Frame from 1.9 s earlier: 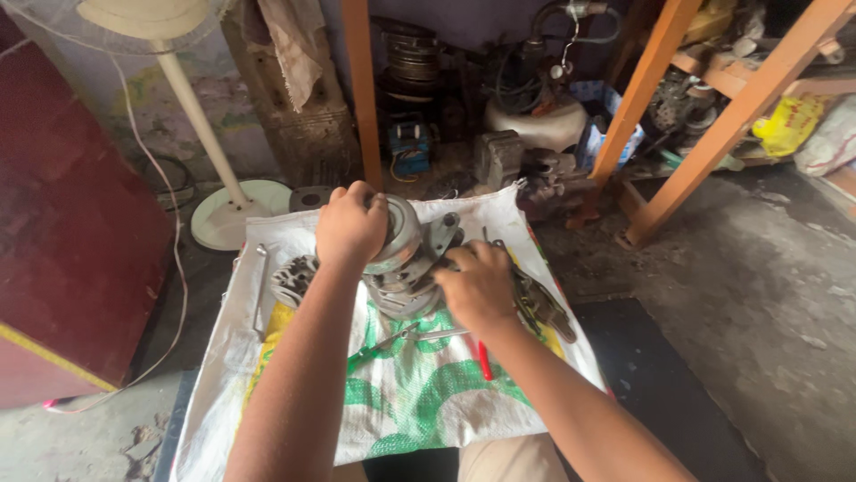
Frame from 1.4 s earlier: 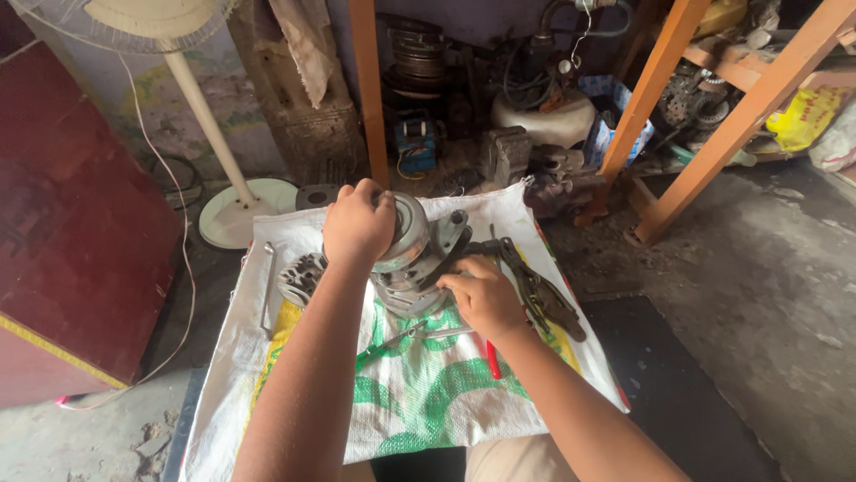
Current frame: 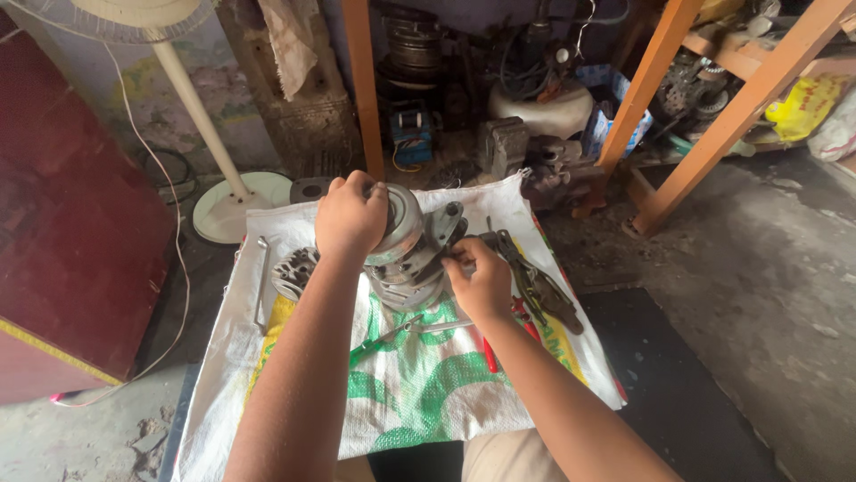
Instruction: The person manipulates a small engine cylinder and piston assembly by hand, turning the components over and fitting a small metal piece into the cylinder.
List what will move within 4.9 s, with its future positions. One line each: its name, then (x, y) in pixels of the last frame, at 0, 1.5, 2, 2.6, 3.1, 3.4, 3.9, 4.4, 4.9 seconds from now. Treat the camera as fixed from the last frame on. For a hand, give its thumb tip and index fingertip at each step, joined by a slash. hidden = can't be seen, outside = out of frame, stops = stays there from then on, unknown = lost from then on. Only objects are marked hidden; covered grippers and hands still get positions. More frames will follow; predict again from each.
small engine assembly with round silver drum: (401, 254) (401, 250) (403, 250) (401, 229) (395, 231) (396, 235) (391, 231) (393, 224) (385, 225)
left hand: (381, 185)/(373, 185) (382, 187)/(372, 187) (389, 189)/(370, 184) (427, 266)/(374, 220) (418, 270)/(370, 228) (422, 272)/(371, 231) (417, 269)/(366, 238) (435, 292)/(445, 248) (430, 280)/(433, 256)
right hand: (446, 260)/(454, 249) (463, 280)/(445, 262) (457, 291)/(435, 273) (460, 265)/(451, 256) (477, 254)/(474, 242) (479, 254)/(474, 243) (467, 273)/(447, 246) (460, 271)/(452, 252) (458, 276)/(441, 255)

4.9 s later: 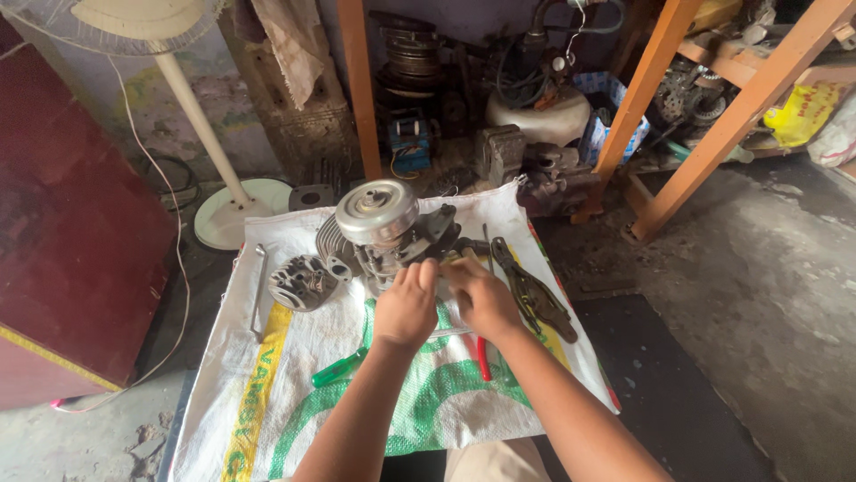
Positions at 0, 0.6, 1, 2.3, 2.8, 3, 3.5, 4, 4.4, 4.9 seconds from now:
left hand: (427, 291)/(430, 268) (420, 286)/(419, 269) (421, 286)/(421, 269) (419, 289)/(417, 276) (397, 273)/(362, 248) (396, 271)/(365, 247) (384, 271)/(367, 261) (377, 255)/(367, 255) (378, 270)/(360, 256) (381, 270)/(325, 225)

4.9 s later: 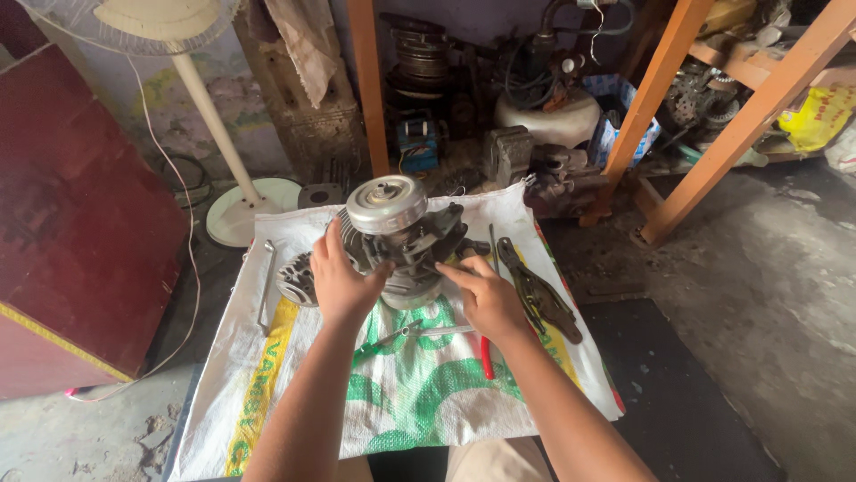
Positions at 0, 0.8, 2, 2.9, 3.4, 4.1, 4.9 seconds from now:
left hand: (389, 266)/(334, 221) (387, 272)/(340, 231) (403, 269)/(336, 243) (394, 272)/(360, 235) (388, 270)/(363, 229) (402, 273)/(357, 231) (403, 273)/(359, 234)
right hand: (465, 286)/(438, 265) (470, 288)/(436, 259) (431, 230)/(428, 227) (413, 233)/(408, 231) (390, 263)/(385, 240) (424, 251)/(401, 234) (431, 249)/(412, 228)

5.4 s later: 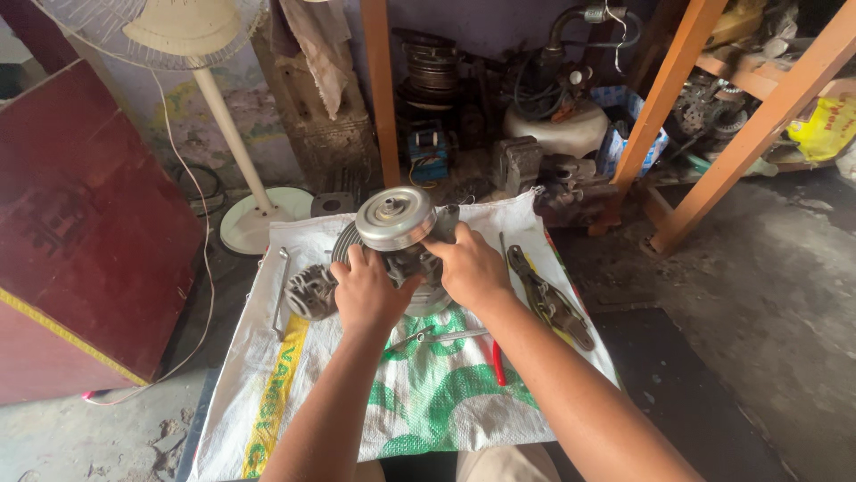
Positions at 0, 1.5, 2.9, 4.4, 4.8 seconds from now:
left hand: (422, 284)/(373, 259) (434, 216)/(382, 189) (431, 219)/(383, 191) (432, 227)/(380, 192) (434, 227)/(377, 192)
right hand: (453, 263)/(418, 240) (455, 267)/(420, 249) (411, 277)/(421, 247) (395, 301)/(414, 238) (397, 301)/(421, 230)

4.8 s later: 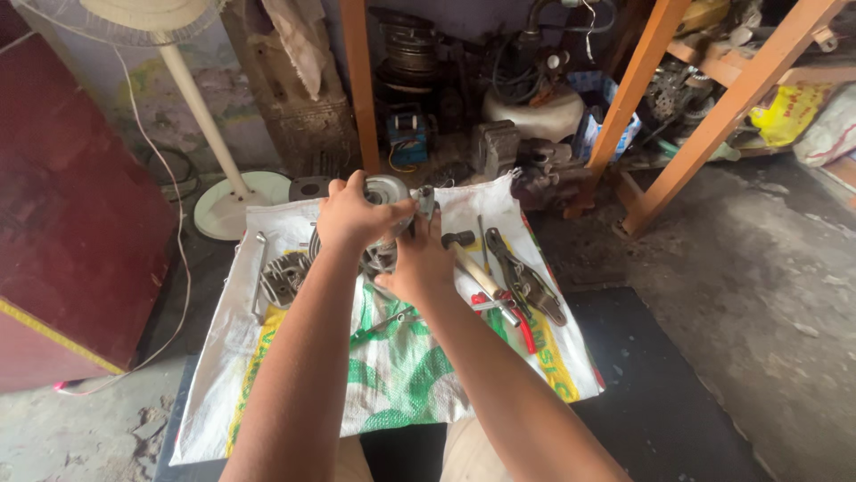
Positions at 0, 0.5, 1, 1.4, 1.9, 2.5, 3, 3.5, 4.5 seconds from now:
small flat grey metal strip: hidden hidden hidden hidden hidden hidden (429, 230) (432, 232) (389, 225)
left hand: (413, 208)/(355, 173) (413, 208)/(357, 173) (414, 208)/(359, 173) (417, 206)/(358, 172) (414, 208)/(358, 175) (414, 206)/(358, 172) (400, 190)/(366, 172) (384, 190)/(365, 174) (378, 248)/(382, 244)
right hand: (378, 283)/(401, 212) (389, 287)/(393, 225) (394, 276)/(402, 220) (406, 286)/(398, 226) (405, 287)/(399, 232) (418, 264)/(401, 225) (446, 238)/(441, 233) (450, 239)/(447, 228) (405, 235)/(390, 181)

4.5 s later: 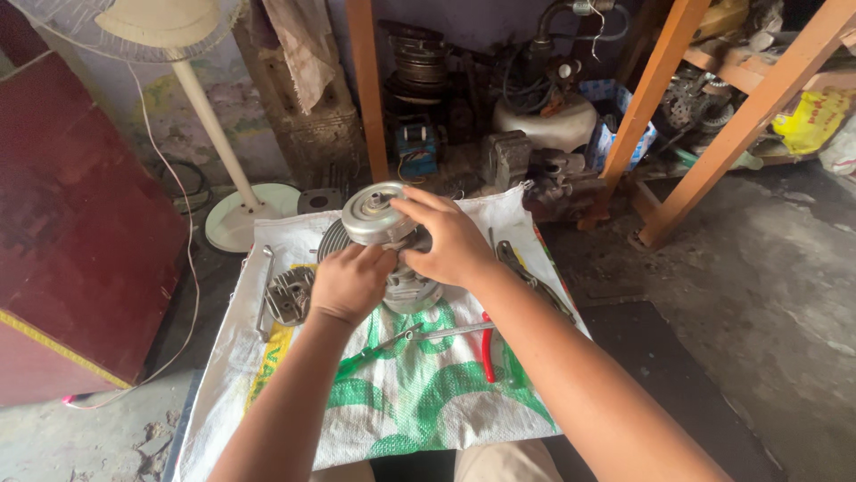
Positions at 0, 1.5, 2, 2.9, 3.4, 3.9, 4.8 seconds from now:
small flat grey metal strip: (395, 245) hidden hidden (415, 279) (426, 249) (425, 235) hidden
left hand: (383, 268)/(387, 264) (391, 275)/(392, 277) (389, 284)/(392, 281) (399, 288)/(399, 281) (422, 277)/(412, 271) (421, 257)/(418, 256) (422, 223)/(381, 179)
right hand: (410, 255)/(394, 201) (422, 278)/(391, 218) (420, 286)/(391, 224) (418, 292)/(413, 278) (425, 256)/(436, 256) (434, 246)/(429, 241) (411, 227)/(412, 225)

